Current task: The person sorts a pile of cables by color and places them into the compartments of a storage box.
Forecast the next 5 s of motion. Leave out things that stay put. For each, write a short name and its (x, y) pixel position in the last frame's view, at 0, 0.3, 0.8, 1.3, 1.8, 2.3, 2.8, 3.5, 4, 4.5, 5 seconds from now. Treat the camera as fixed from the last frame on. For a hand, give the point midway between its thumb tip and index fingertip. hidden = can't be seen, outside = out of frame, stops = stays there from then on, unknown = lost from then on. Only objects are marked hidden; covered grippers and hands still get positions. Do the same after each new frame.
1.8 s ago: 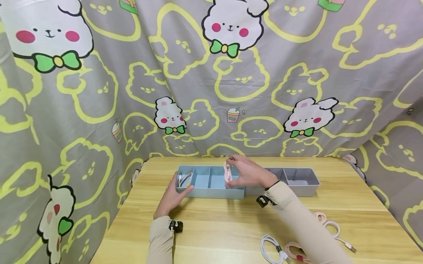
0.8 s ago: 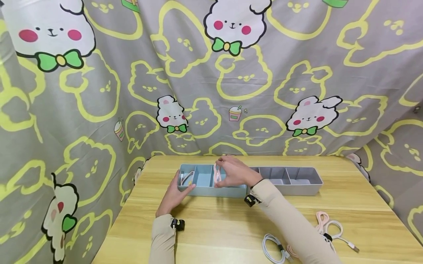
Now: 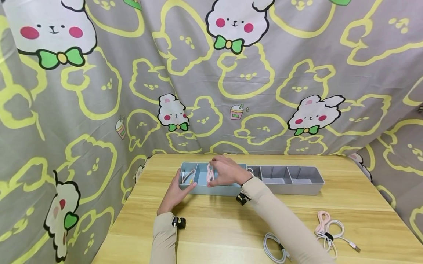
coiled pink cable: (211, 174) (209, 174) (208, 174) (208, 175) (207, 176) (207, 176) (208, 177) (203, 177) stops
right hand: (208, 177) (207, 177) (206, 177) (206, 178) (205, 178) (205, 179) (205, 178) (206, 176) (209, 175) (217, 173) (226, 172)

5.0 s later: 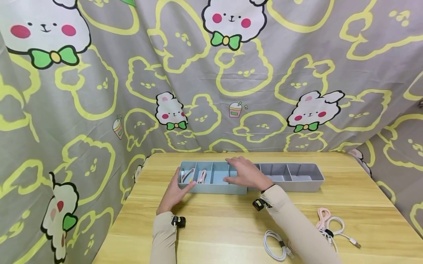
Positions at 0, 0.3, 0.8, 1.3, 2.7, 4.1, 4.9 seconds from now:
right hand: (225, 171) (233, 170) (246, 170) (260, 171) (300, 181) (324, 212) (328, 226)

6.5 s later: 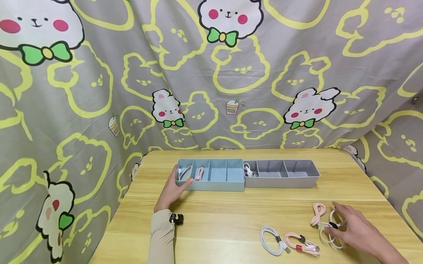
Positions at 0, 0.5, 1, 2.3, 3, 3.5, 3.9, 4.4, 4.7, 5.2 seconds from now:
white cable with black strap: (333, 227) (334, 224) (333, 219) (325, 203) (320, 194) (314, 187) (310, 181) (305, 177) (302, 174) (298, 170)
right hand: (331, 216) (332, 214) (331, 209) (323, 193) (317, 184) (313, 177) (310, 171) (306, 166) (302, 163) (299, 160)

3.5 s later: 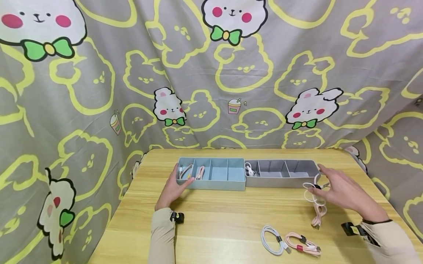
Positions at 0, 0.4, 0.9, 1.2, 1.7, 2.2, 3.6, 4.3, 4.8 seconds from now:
white cable with black strap: (317, 188) (312, 182) (307, 177) (304, 174) (300, 170) (295, 168) (283, 165) (277, 166) (276, 167)
right hand: (315, 177) (312, 172) (308, 167) (304, 163) (301, 160) (297, 157) (286, 158) (281, 158) (281, 158)

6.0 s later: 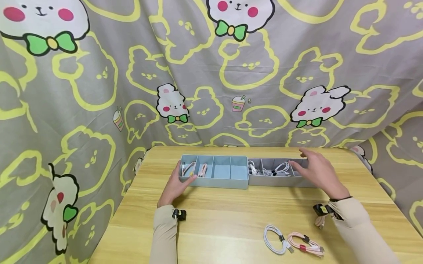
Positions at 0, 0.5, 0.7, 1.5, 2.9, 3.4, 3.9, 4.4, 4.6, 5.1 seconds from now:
pink figure-eight cable: (320, 221) (320, 221) (320, 221) (320, 221) (324, 214) (325, 213) (325, 212) (324, 209) (323, 207) (321, 204)
right hand: (296, 157) (310, 167) (313, 173) (318, 206) (320, 217) (323, 214) (324, 212) (322, 208) (321, 207) (319, 203)

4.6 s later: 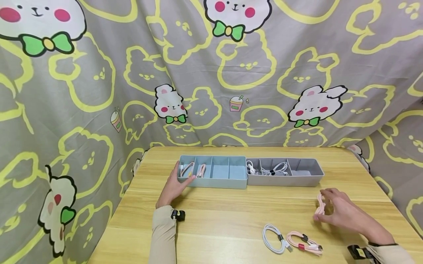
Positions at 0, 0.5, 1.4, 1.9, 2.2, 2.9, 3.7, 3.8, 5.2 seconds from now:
pink figure-eight cable: (321, 206) (318, 202) (308, 195) (303, 191) (301, 189) (293, 183) (281, 176) (279, 176) (258, 166)
right hand: (319, 206) (317, 203) (307, 196) (302, 191) (299, 189) (291, 183) (279, 176) (277, 175) (256, 165)

